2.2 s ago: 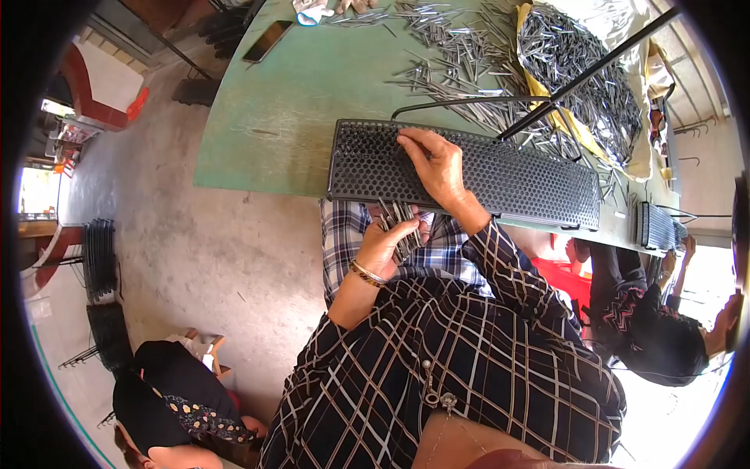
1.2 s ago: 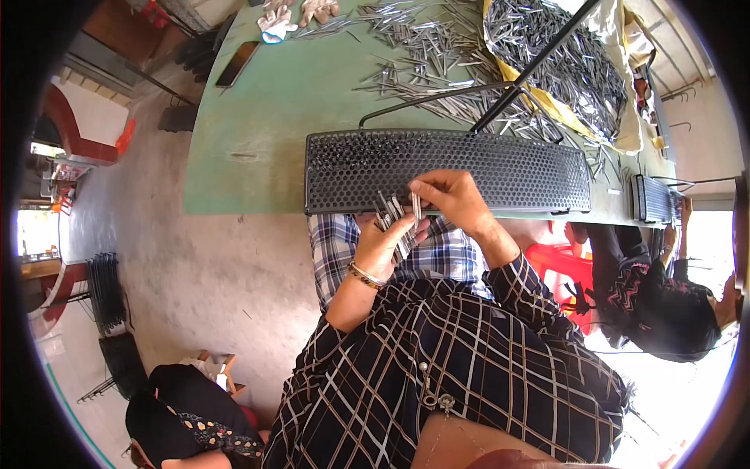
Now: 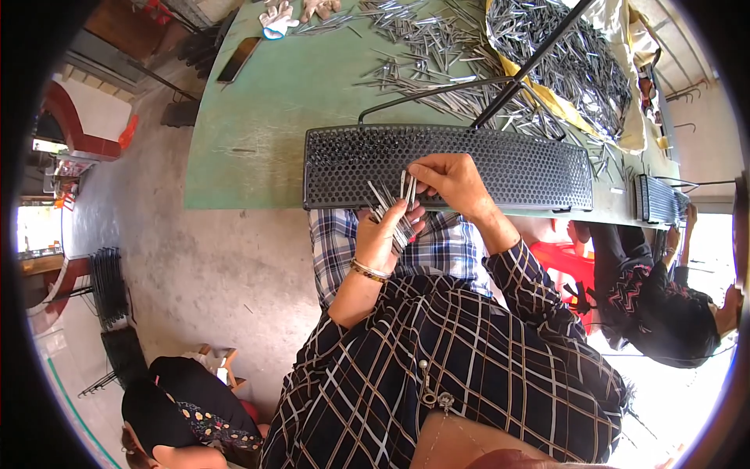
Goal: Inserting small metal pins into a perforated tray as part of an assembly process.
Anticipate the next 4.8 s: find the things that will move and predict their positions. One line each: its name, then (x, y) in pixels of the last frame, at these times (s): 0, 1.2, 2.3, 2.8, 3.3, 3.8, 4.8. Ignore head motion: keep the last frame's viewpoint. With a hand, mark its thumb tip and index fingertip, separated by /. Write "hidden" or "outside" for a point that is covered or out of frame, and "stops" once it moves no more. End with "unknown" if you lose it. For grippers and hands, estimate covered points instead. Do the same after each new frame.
bundle of metal pins: (393, 215) (393, 222) (393, 223) (391, 217) (392, 226) (388, 224) (378, 222)
left hand: (403, 201)/(408, 200) (404, 211)/(411, 211) (403, 212)/(411, 212) (402, 208)/(409, 206) (402, 215)/(410, 216) (400, 219)/(403, 211) (390, 215)/(396, 209)
right hand: (415, 170)/(413, 171) (413, 139)/(409, 131) (406, 150)/(404, 139) (406, 178)/(405, 170) (406, 142)/(407, 133) (398, 156)/(399, 148) (384, 140)/(385, 131)

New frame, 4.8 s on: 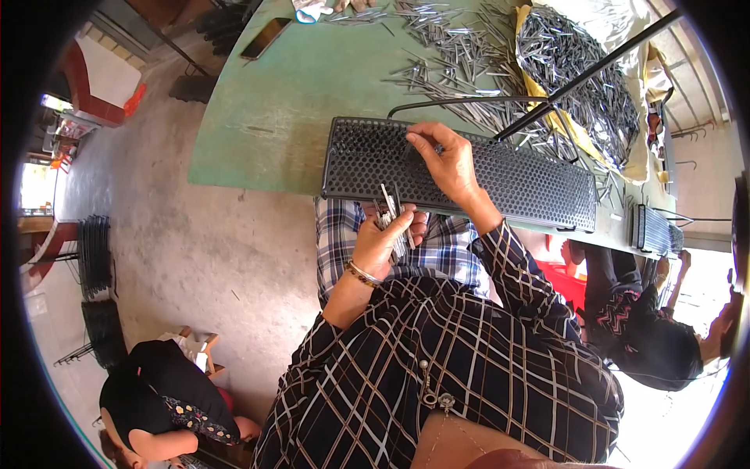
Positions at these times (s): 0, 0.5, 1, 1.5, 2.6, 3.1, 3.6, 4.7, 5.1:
bundle of metal pins: (394, 219) (395, 221) (397, 224) (398, 223) (403, 228) (403, 227) (411, 226) stops
thin metal pin: hidden hidden hidden hidden (407, 200) (408, 199) (428, 165) hidden hidden
left hand: (408, 213)/(413, 208) (412, 215)/(416, 211) (414, 219)/(418, 213) (416, 219)/(420, 212) (416, 219)/(423, 215) (417, 220)/(423, 213) (426, 217)/(431, 210) stops
right hand: (413, 139)/(414, 130) (412, 143)/(416, 136) (402, 157)/(406, 150) (410, 162)/(414, 154) (411, 154)/(413, 146) (411, 155)/(418, 147) (439, 148)/(437, 145) (431, 158)/(430, 160) (429, 147)/(435, 142)

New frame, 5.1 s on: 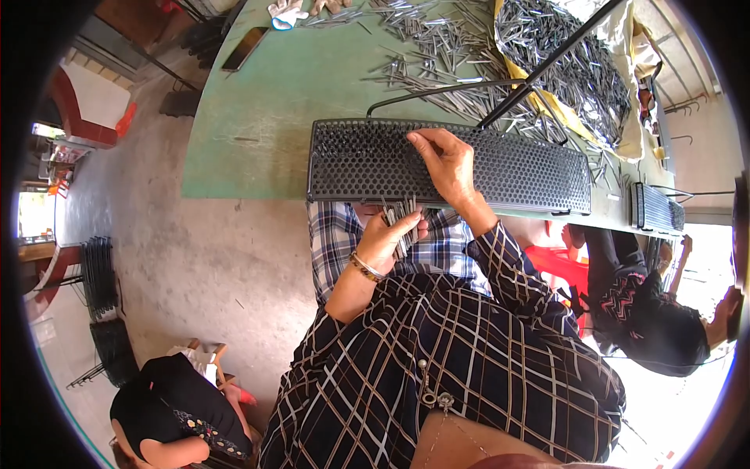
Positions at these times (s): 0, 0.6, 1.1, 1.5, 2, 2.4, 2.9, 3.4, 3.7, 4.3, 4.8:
bundle of metal pins: (401, 224) (389, 228) (358, 242) (368, 249) (350, 239) (350, 238) (354, 235) (357, 237) (359, 238) (352, 228) (355, 222)
left hand: (415, 215)/(420, 208) (402, 217)/(408, 211) (364, 225)/(373, 219) (370, 231)/(380, 225) (353, 215)/(362, 211) (355, 216)/(363, 214) (359, 216)/(365, 214) (364, 218)/(370, 214) (367, 220)/(374, 215) (360, 209)/(369, 200) (362, 203)/(372, 199)
right hand: (411, 141)/(417, 135) (404, 157)/(410, 150) (360, 213)/(363, 214) (367, 221)/(370, 221) (335, 141)/(341, 139) (324, 144)/(329, 136) (324, 149)/(325, 140) (324, 151)/(324, 142) (323, 155)/(325, 148) (333, 174)/(339, 167) (356, 183)/(357, 184)

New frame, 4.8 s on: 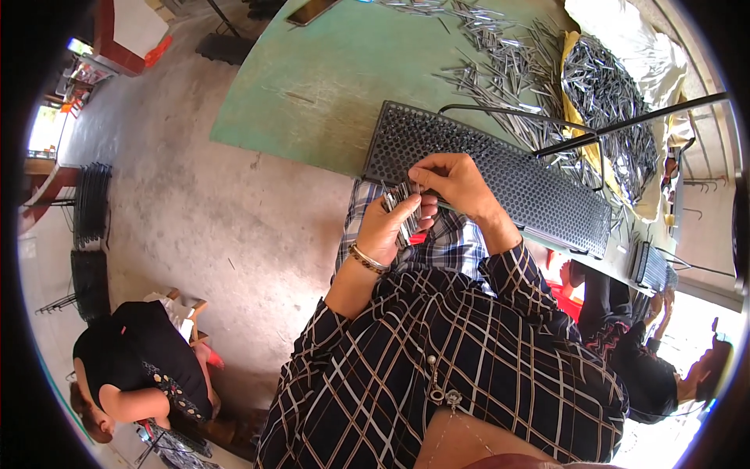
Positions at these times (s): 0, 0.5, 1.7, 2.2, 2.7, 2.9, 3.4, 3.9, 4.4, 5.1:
bundle of metal pins: (403, 212) (402, 213) (398, 215) (395, 214) (394, 210) (397, 208) (388, 211) (395, 207) (395, 213) (398, 215)
left hand: (416, 196)/(424, 194) (415, 195)/(422, 194) (408, 196)/(416, 195) (409, 202)/(417, 194) (408, 198)/(417, 192) (412, 194)/(421, 192) (398, 190)/(409, 190) (406, 185)/(414, 186) (407, 195)/(415, 194) (409, 199)/(417, 199)
right hand: (415, 175)/(413, 175) (407, 123)/(409, 116) (413, 128)/(416, 121) (405, 139)/(409, 133) (407, 156)/(410, 149) (411, 178)/(411, 177) (422, 145)/(418, 137) (422, 165)/(417, 157) (427, 140)/(425, 132) (421, 147)/(419, 134)

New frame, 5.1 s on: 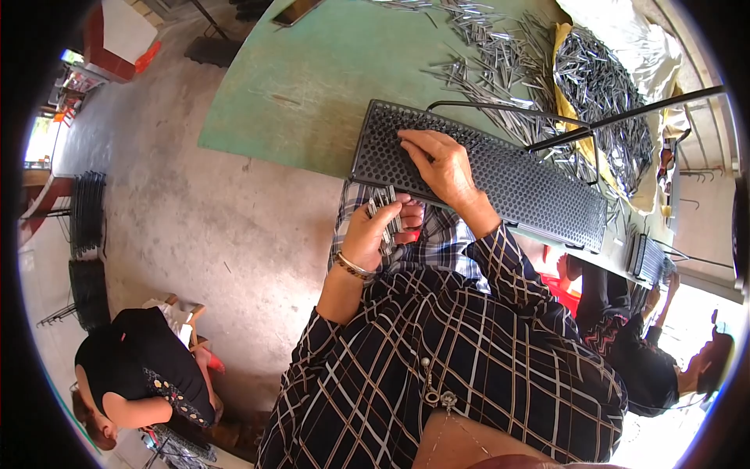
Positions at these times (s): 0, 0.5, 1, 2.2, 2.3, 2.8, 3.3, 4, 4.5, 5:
left hand: (397, 200)/(406, 199) (405, 202)/(414, 200) (410, 198)/(420, 197) (410, 195)/(417, 190) (412, 196)/(418, 190) (416, 199)/(416, 193) (405, 197)/(407, 197) stops
right hand: (408, 146)/(406, 133) (409, 150)/(407, 137) (412, 183)/(413, 180) (424, 174)/(422, 168) (424, 172)/(420, 166) (423, 177)/(418, 168) (436, 140)/(435, 129) (433, 142)/(435, 131) (419, 155)/(420, 145) (409, 183)/(406, 176)

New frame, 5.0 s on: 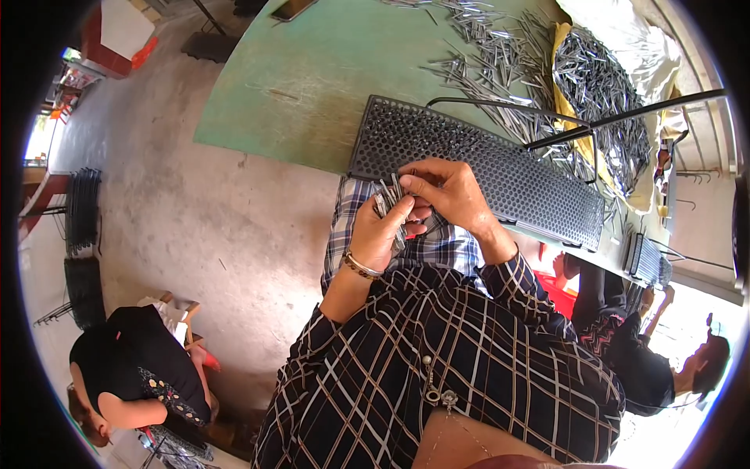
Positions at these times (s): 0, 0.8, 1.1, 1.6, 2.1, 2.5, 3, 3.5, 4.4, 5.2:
bundle of metal pins: (393, 209) (373, 211) stops
left hand: (408, 198)/(414, 194) (384, 198)/(392, 192) (381, 195)/(389, 187) (386, 194)/(391, 185) (387, 197)/(396, 189) (389, 196)/(398, 188) (387, 191)/(396, 185) (387, 198)/(399, 193) (389, 198)/(403, 191) (388, 200)/(399, 197)
right hand: (410, 180)/(406, 173) (365, 138)/(364, 126) (374, 150)/(374, 136) (387, 121)/(388, 112) (374, 145)/(370, 131) (376, 147)/(373, 134) (392, 133)/(392, 133) (385, 130)/(388, 122) (380, 149)/(384, 139) (393, 133)/(396, 122)

